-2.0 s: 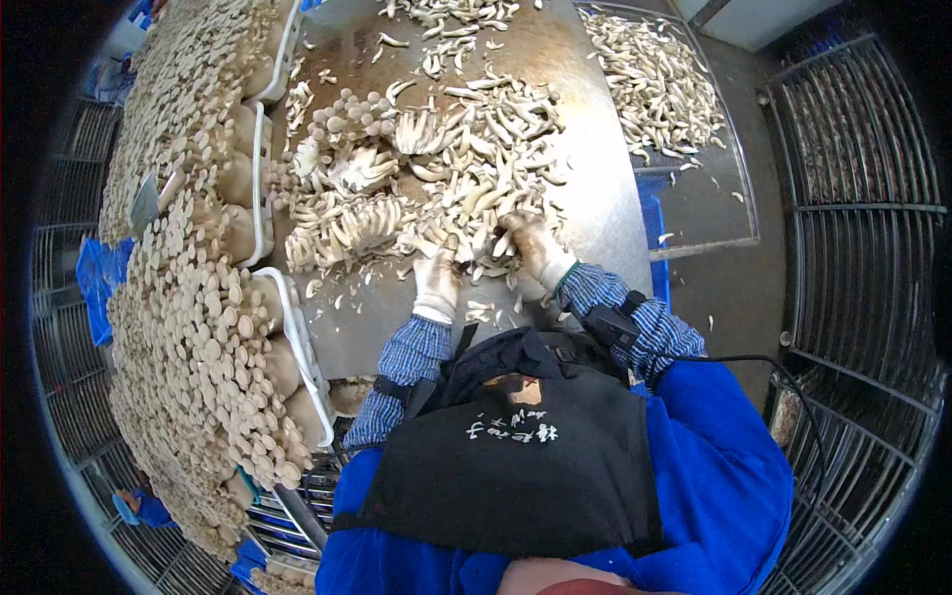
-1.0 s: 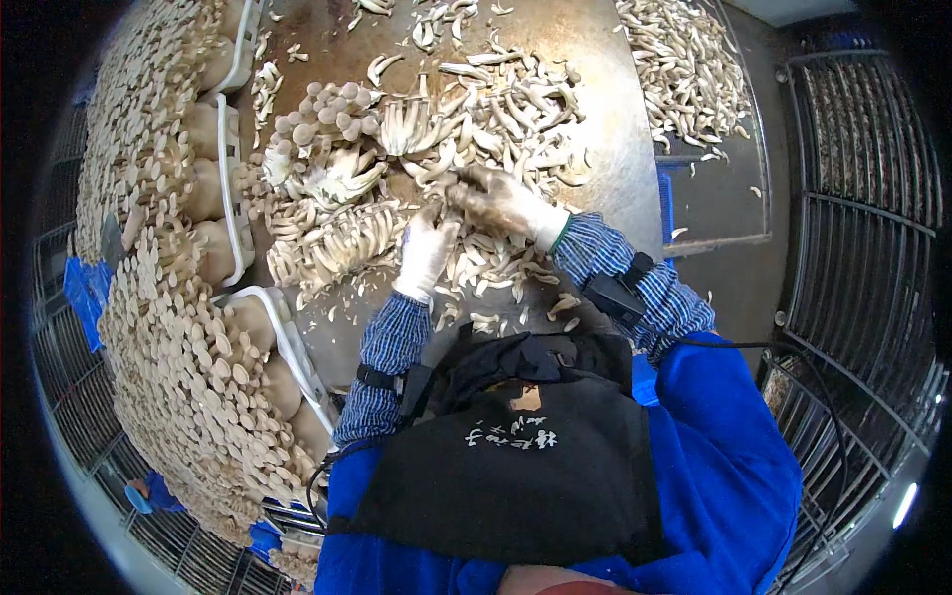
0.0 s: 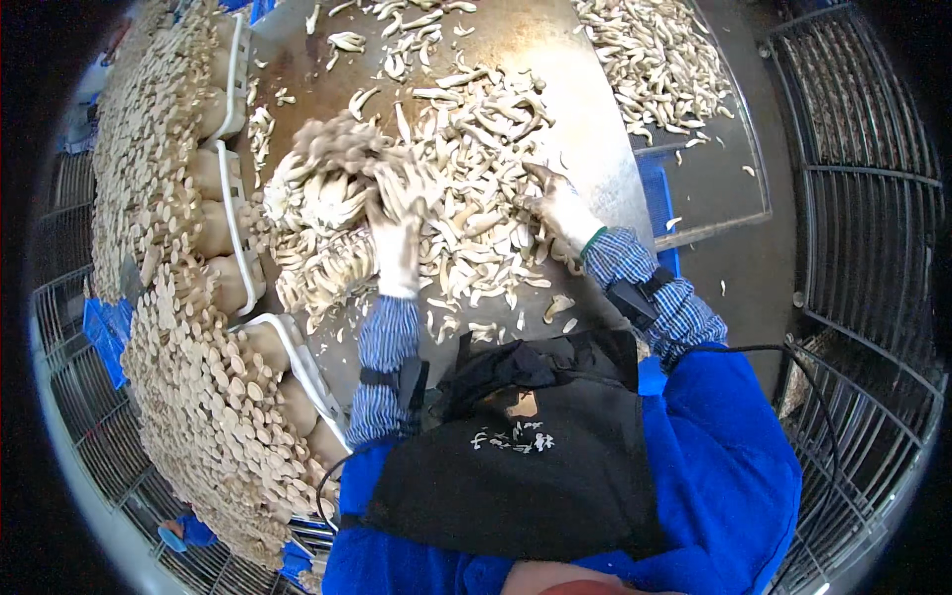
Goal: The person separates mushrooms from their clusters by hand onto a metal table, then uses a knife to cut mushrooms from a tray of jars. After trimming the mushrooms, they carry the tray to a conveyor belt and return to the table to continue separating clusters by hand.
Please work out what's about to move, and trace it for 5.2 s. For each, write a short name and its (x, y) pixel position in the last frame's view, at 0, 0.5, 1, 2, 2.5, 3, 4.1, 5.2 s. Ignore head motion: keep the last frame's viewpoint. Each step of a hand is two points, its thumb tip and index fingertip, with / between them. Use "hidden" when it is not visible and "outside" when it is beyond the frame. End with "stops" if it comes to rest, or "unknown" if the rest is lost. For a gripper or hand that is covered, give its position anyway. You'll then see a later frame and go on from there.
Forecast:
fan-shaped mushroom cluster: (405, 178) (431, 259) (435, 266) (441, 258) (444, 249) (430, 256) (453, 250) (477, 251)
brown-capped mushroom cluster: (336, 144) (379, 88) stops
left hand: (414, 206)/(378, 184) (438, 275)/(436, 248) (447, 279)/(433, 248) (426, 267)/(435, 245) (457, 275)/(457, 250) (423, 266)/(430, 251) (433, 250)/(445, 241) (463, 249)/(468, 238)
right hand: (524, 205)/(528, 170) (458, 261)/(463, 224) (464, 272)/(458, 244) (469, 248)/(473, 239) (474, 241)/(477, 222) (477, 236)/(471, 232) (695, 273)/(685, 273) (522, 252)/(516, 230)

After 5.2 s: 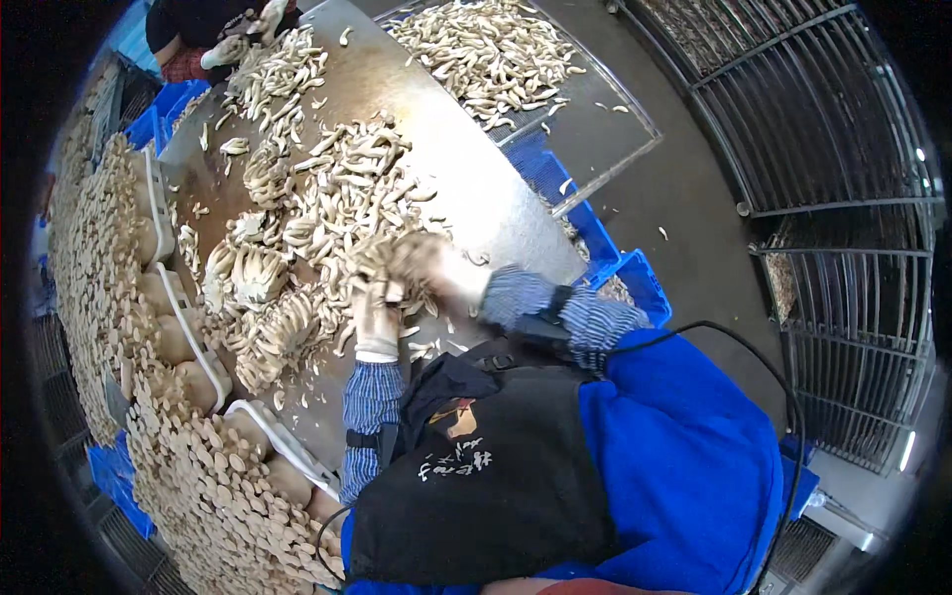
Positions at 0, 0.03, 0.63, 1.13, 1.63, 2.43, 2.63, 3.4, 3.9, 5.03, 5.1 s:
fan-shaped mushroom cluster: (378, 274) (376, 273) (337, 292) (334, 298) hidden hidden hidden hidden hidden hidden hidden
small pale mushroom cluster: hidden hidden hidden hidden hidden (302, 234) (297, 228) (354, 281) (351, 295) hidden hidden
left hand: (369, 279)/(371, 269) (371, 280)/(372, 271) (330, 284)/(334, 277) (331, 289)/(334, 283) (373, 278)/(367, 271) (332, 292)/(319, 279) (339, 312)/(306, 296) (351, 280)/(343, 268) (343, 290)/(347, 285) (333, 299)/(321, 285) (340, 291)/(326, 274)
right hand: (416, 259)/(406, 245) (400, 264)/(391, 249) (369, 251)/(369, 246) (380, 253)/(389, 249) (381, 252)/(377, 233) (316, 248)/(310, 226) (302, 246)/(303, 239) (368, 276)/(362, 267) (373, 260)/(369, 248) (322, 256)/(321, 248) (328, 262)/(325, 253)

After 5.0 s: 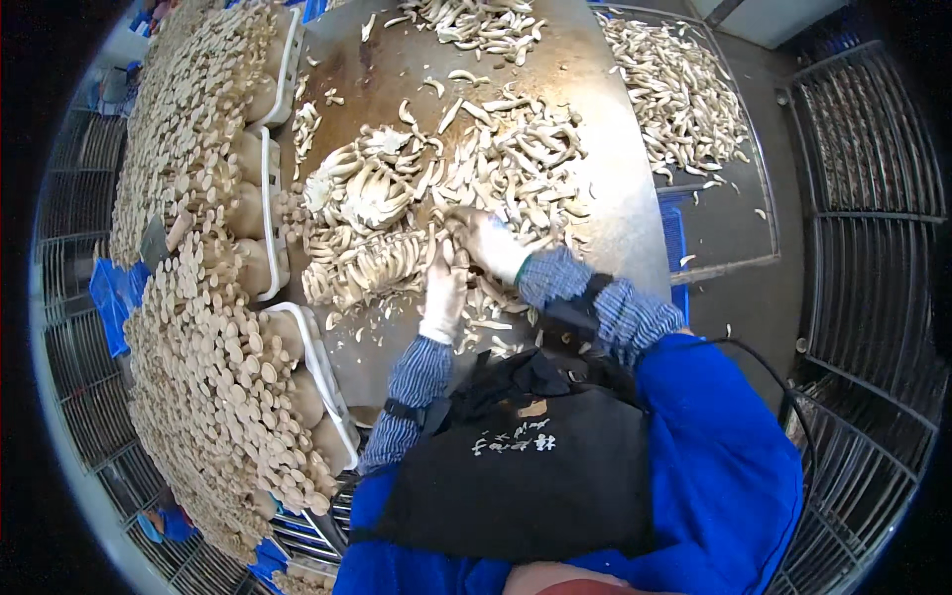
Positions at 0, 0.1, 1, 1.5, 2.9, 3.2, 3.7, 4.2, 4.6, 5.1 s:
long-stemmed mushroom cluster: (387, 260) (387, 260) (370, 264) (441, 246) (465, 273) (473, 285) (454, 270) (451, 271) (441, 276) (456, 274)
left hand: (451, 260)/(444, 239) (462, 256)/(455, 233) (357, 264)/(324, 254) (445, 254)/(434, 234) (479, 278)/(461, 245) (470, 285)/(466, 260) (456, 274)/(455, 251) (450, 263)/(447, 249) (430, 258)/(444, 255) (459, 269)/(468, 262)
right hand: (462, 214)/(461, 203) (466, 225)/(464, 212) (504, 252)/(495, 236) (452, 262)/(451, 225) (493, 284)/(488, 272) (487, 278)/(490, 263) (486, 298)/(485, 287) (487, 261)/(492, 269) (509, 246)/(505, 243) (468, 285)/(470, 262)

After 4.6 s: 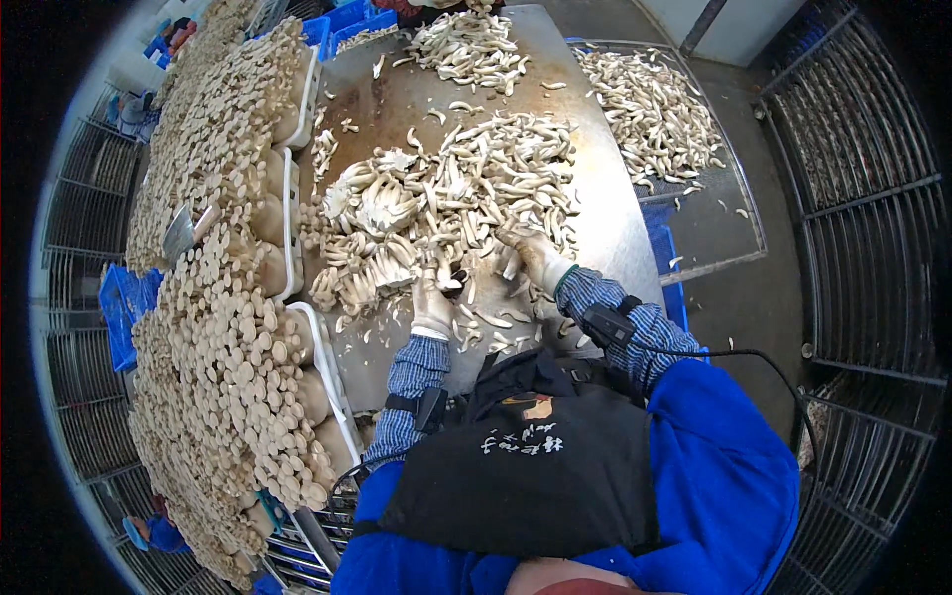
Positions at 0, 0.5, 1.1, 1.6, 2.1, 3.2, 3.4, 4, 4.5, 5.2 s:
long-stemmed mushroom cluster: (442, 272) (455, 268) (461, 258) hidden hidden hidden hidden hidden hidden hidden
flat mushroom cluster: (384, 266) (384, 266) (384, 266) (384, 266) (384, 266) (384, 266) (384, 266) (387, 268) (416, 265) (427, 265)
left hand: (431, 260)/(444, 258) (458, 266)/(466, 264) (457, 274)/(449, 248) (384, 251)/(362, 242) (459, 261)/(446, 247) (456, 265)/(446, 251) (415, 268)/(408, 258) (396, 289)/(392, 270) (402, 274)/(406, 265) (439, 272)/(434, 259)
right hand: (501, 242)/(498, 242) (467, 278)/(467, 262) (476, 266)/(471, 259) (483, 251)/(494, 229) (469, 261)/(467, 252) (466, 243)/(471, 235) (447, 239)/(458, 221) (603, 270)/(603, 262) (619, 291)/(621, 277) (481, 258)/(482, 240)

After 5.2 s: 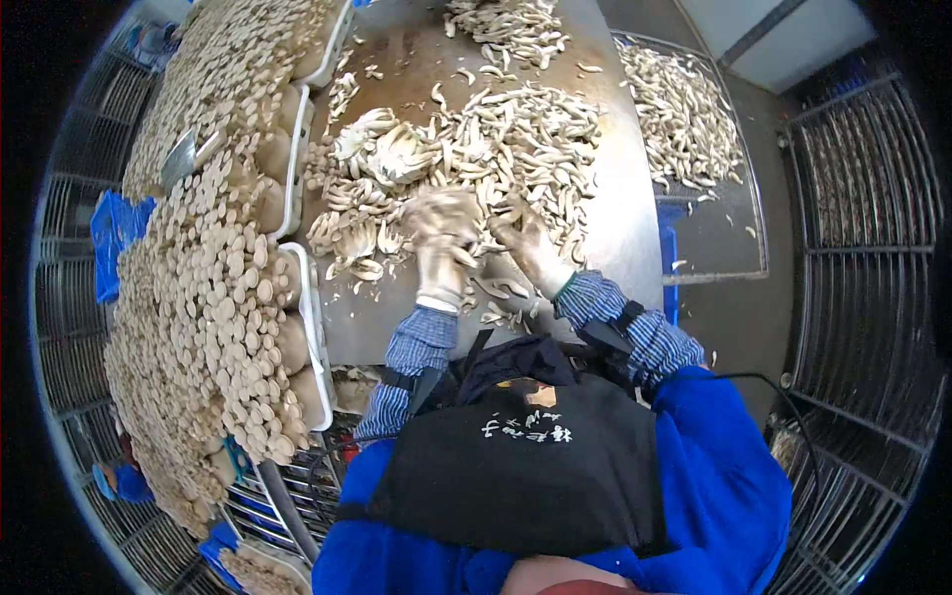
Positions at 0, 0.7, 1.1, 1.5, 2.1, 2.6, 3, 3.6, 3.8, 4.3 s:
flat mushroom cluster: (442, 217) (469, 211) (449, 206) (432, 216) (418, 216) (425, 219) (433, 229) (419, 234) (430, 232) (402, 238)
left hand: (450, 228)/(446, 214) (491, 228)/(485, 207) (477, 220)/(466, 201) (455, 217)/(470, 214) (443, 223)/(464, 223) (468, 235)/(469, 220) (459, 233)/(472, 228) (470, 243)/(469, 235) (483, 246)/(478, 223) (455, 238)/(454, 231)
right hand: (497, 221)/(499, 204) (520, 235)/(513, 224) (493, 227)/(501, 193) (480, 230)/(484, 214) (461, 232)/(469, 214) (487, 228)/(485, 223) (500, 232)/(505, 223) (493, 236)/(501, 222) (487, 231)/(488, 227) (490, 230)/(489, 231)

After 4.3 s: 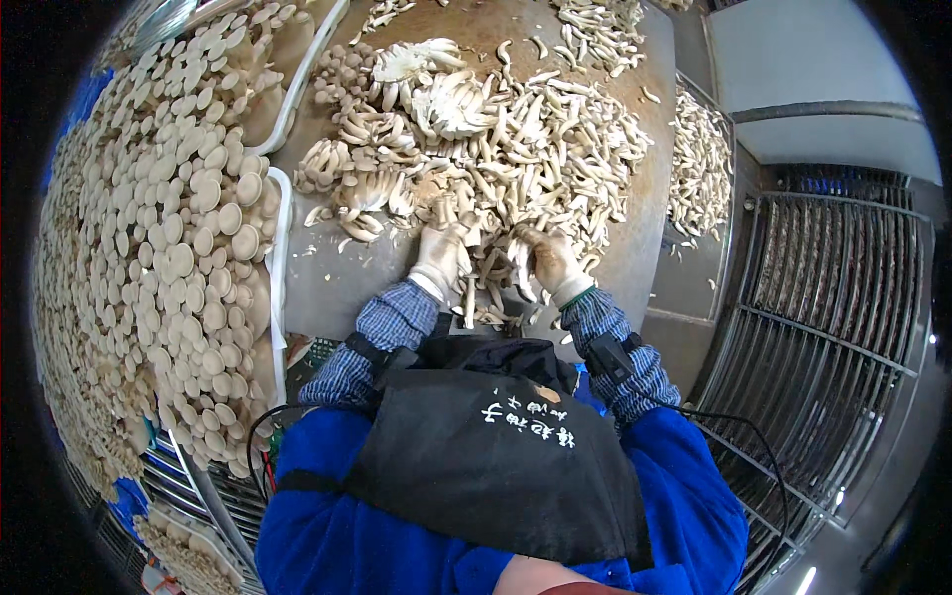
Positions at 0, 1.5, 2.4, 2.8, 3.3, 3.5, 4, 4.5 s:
small brown-capped mushroom bunch: hidden hidden hidden (334, 166) (334, 166) (334, 166) (334, 166) (347, 150)
left hand: (474, 220)/(470, 210) (409, 208)/(409, 182) (426, 214)/(400, 180) (438, 213)/(436, 186) (436, 198)/(432, 181) (481, 206)/(469, 176) (440, 215)/(425, 165) (351, 180)/(354, 176)
right hand: (522, 227)/(517, 225) (498, 219)/(510, 198) (500, 221)/(507, 205) (618, 308)/(622, 300) (572, 292)/(576, 280) (495, 225)/(495, 215) (501, 255)/(512, 236) (535, 292)/(543, 273)

